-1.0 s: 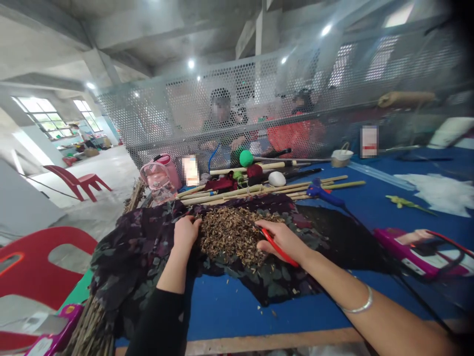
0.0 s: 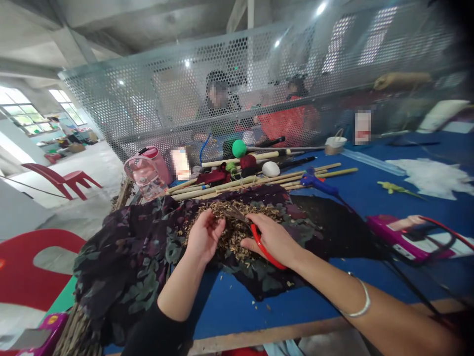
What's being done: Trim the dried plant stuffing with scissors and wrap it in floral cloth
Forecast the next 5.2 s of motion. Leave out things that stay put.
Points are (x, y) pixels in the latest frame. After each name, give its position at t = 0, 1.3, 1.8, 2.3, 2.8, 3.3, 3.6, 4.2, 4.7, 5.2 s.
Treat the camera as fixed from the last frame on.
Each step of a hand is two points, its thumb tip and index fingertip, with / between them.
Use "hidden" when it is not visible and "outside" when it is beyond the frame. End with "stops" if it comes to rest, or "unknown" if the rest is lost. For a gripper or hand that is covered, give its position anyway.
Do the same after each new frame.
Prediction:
pile of dried plant stuffing: (233, 227) (234, 229) (234, 228) (232, 227) (233, 227) (232, 225) (231, 225) (231, 225) (230, 226) (221, 227)
left hand: (213, 211)/(215, 210) (226, 218)/(217, 211) (224, 215)/(218, 214) (231, 219)/(224, 216) (231, 219)/(225, 217) (229, 218)/(226, 217) (227, 216)/(223, 214) (227, 218)/(220, 213) (230, 219)/(217, 214) (183, 223)/(184, 223)
right hand: (240, 242)/(244, 217) (241, 239)/(247, 234) (245, 238)/(249, 225) (239, 249)/(242, 223) (240, 244)/(245, 233) (242, 238)/(248, 233) (241, 245)/(246, 224) (240, 242)/(244, 229) (242, 240)/(248, 239) (243, 242)/(246, 222)

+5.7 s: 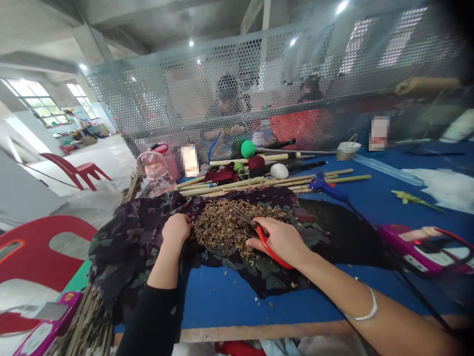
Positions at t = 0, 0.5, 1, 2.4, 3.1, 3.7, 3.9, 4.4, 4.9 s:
left hand: (192, 225)/(191, 224) (215, 209)/(215, 211) (242, 218)/(240, 219) (241, 218)/(239, 219) (242, 224)/(241, 228) (203, 225)/(198, 226) (210, 240)/(206, 225) (203, 222)/(202, 224) (217, 210)/(218, 210)
right hand: (249, 240)/(253, 221) (249, 238)/(252, 221) (246, 244)/(249, 223) (248, 243)/(251, 224) (248, 245)/(253, 230) (254, 233)/(255, 216) stops

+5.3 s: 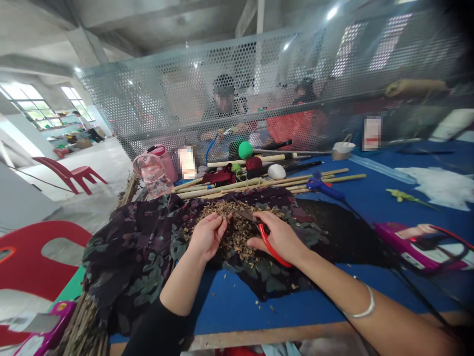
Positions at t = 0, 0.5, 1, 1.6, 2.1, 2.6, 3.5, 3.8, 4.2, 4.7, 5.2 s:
left hand: (222, 218)/(219, 214) (235, 225)/(227, 217) (235, 221)/(229, 218) (234, 222)/(227, 219) (230, 219)/(227, 212) (236, 222)/(228, 214) (236, 220)/(225, 214) (238, 223)/(227, 218) (241, 223)/(235, 222) (241, 220)/(239, 224) (239, 219)/(238, 224)
right hand: (249, 240)/(251, 216) (246, 250)/(248, 222) (247, 242)/(251, 233) (246, 241)/(257, 244) (248, 247)/(251, 229) (245, 246)/(247, 227) (246, 244)/(250, 224) (248, 249)/(248, 226) (248, 244)/(252, 236) (247, 240)/(249, 229) (246, 246)/(248, 224)

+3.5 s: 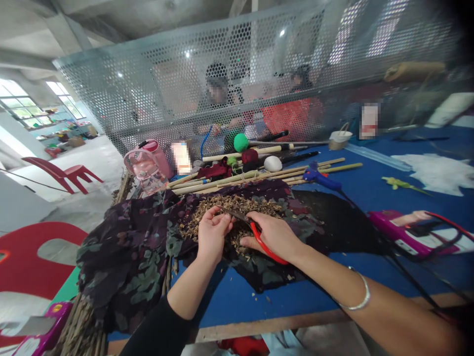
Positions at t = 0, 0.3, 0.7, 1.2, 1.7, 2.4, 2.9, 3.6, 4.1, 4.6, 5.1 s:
red-handled scissors: (256, 231) (257, 234) (257, 233) (258, 233) (256, 233) (253, 235) (252, 233) (264, 225) (265, 223) (259, 226) (252, 232)
left hand: (231, 215)/(220, 209) (233, 217)/(223, 213) (236, 217)/(230, 216) (236, 214)/(235, 218) (234, 214)/(234, 218) (233, 215)/(234, 219) (232, 217)/(234, 222) (213, 212)/(208, 205) (236, 231)/(237, 224) (219, 207)/(218, 205) (225, 214)/(222, 216)
right hand: (242, 238)/(246, 217) (244, 243)/(244, 220) (244, 238)/(248, 230) (243, 233)/(246, 223) (242, 240)/(244, 218) (238, 241)/(242, 226) (238, 240)/(242, 222) (247, 223)/(250, 210) (249, 221)/(251, 208) (244, 228)/(249, 212) (238, 241)/(242, 214)

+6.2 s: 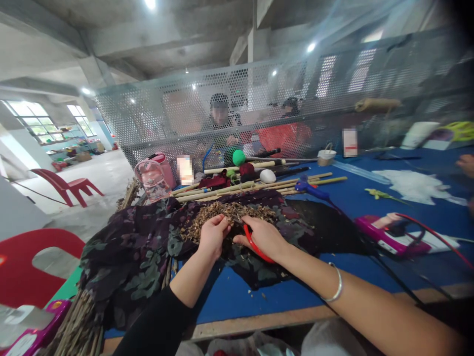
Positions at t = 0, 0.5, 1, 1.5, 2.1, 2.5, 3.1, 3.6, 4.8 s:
left hand: (232, 218)/(229, 219) (228, 219)/(227, 217) (221, 214)/(218, 209) (230, 218)/(225, 214) (227, 221)/(226, 218) (232, 221)/(228, 220) (234, 222)/(230, 222) (231, 218)/(229, 217) (228, 217)/(218, 212)
right hand: (233, 237)/(240, 223) (235, 235)/(244, 230) (235, 239)/(241, 217) (233, 239)/(242, 220) (235, 235)/(246, 231) (233, 239)/(243, 228) (234, 238)/(246, 231) (234, 235)/(246, 229) (233, 239)/(239, 225)

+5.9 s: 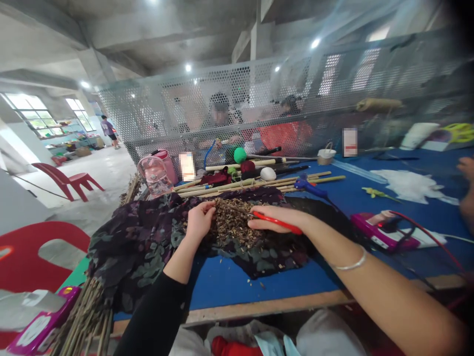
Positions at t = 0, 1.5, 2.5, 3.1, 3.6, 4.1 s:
left hand: (216, 210)/(216, 206) (209, 235)/(204, 224) (211, 213)/(217, 208) (225, 219)/(221, 203) (233, 215)/(222, 203) (233, 216)/(221, 204)

